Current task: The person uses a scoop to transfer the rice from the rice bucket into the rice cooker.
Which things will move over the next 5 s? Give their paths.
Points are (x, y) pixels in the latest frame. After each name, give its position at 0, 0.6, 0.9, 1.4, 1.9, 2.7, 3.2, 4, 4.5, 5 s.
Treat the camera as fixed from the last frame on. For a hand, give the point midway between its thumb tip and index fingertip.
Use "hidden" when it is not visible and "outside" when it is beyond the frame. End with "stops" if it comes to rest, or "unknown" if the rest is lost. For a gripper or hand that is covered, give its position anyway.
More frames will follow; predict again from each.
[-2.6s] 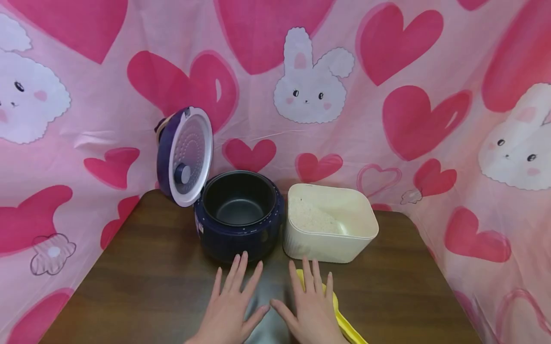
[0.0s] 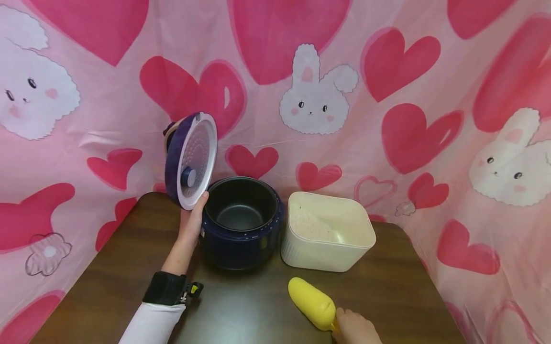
yellow plastic scoop: (320, 311) (326, 289) (337, 263) (339, 213) (353, 224) (340, 226) (343, 229) (343, 224) (345, 219) (338, 210)
right hand: (337, 335) (343, 318) (357, 291) (366, 229) (372, 223) (355, 227) (352, 231) (354, 227) (361, 225) (352, 215)

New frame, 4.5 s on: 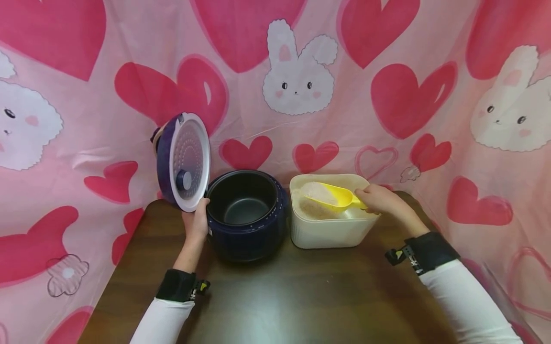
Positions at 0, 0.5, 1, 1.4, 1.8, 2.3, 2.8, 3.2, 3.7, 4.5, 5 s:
yellow plastic scoop: (337, 197) (328, 188) (304, 180) (292, 177) (287, 176) (283, 176) (282, 174) (280, 173) (280, 171) (323, 177) (346, 196)
right hand: (363, 201) (352, 192) (326, 178) (313, 172) (307, 169) (302, 165) (300, 163) (298, 163) (300, 163) (349, 177) (369, 190)

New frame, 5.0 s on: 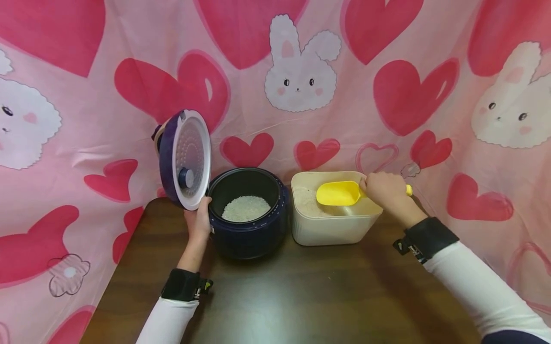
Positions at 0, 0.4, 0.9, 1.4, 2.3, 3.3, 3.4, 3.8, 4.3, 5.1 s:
yellow plastic scoop: (348, 193) (355, 199) (349, 203) (339, 203) (332, 198) (338, 186) (336, 185) (322, 181) (300, 175) (285, 174)
right hand: (371, 187) (374, 193) (366, 198) (356, 200) (353, 197) (361, 192) (359, 191) (346, 184) (322, 175) (305, 166)

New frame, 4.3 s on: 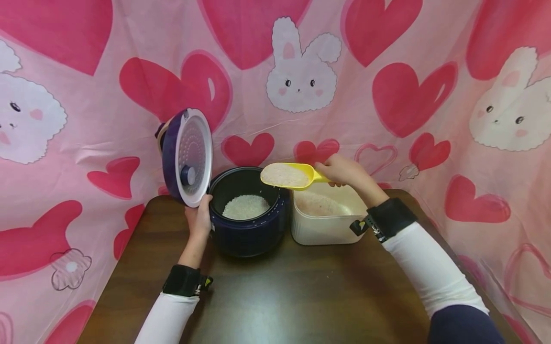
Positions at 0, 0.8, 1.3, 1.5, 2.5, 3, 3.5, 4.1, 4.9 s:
yellow plastic scoop: (300, 175) (285, 173) (280, 173) (279, 172) (275, 173) (292, 171) (320, 179) (348, 195) (347, 203)
right hand: (321, 175) (305, 166) (301, 163) (299, 163) (295, 167) (314, 173) (343, 183) (370, 189) (363, 197)

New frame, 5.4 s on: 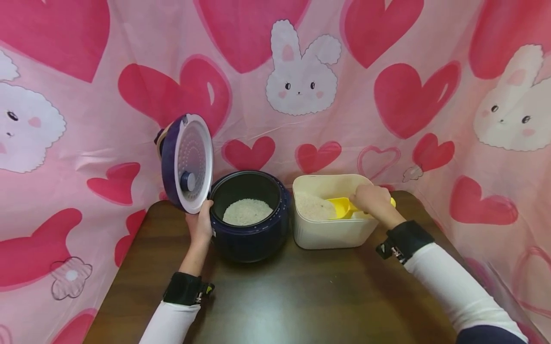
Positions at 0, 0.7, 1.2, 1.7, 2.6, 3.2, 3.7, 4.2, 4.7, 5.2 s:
yellow plastic scoop: (342, 207) (333, 208) (332, 204) (338, 198) (341, 192) (315, 179) (288, 177) (278, 177) stops
right hand: (358, 204) (346, 207) (351, 204) (361, 202) (363, 197) (334, 183) (309, 176) (299, 173) (298, 169) (296, 165)

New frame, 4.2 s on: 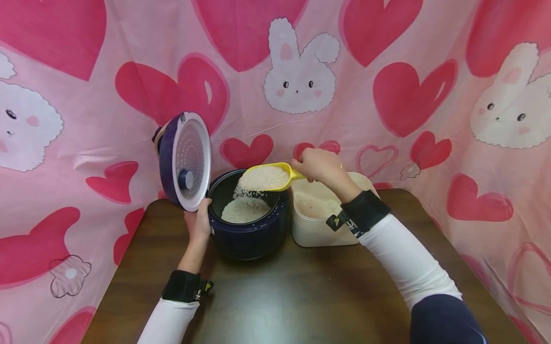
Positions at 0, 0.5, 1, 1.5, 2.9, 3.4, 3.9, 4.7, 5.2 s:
yellow plastic scoop: (276, 176) (277, 176) (277, 174) (277, 173) (273, 178) (281, 178) (306, 180) (354, 196) (351, 203)
right hand: (298, 171) (296, 167) (294, 163) (295, 162) (293, 171) (303, 180) (321, 181) (372, 191) (366, 197)

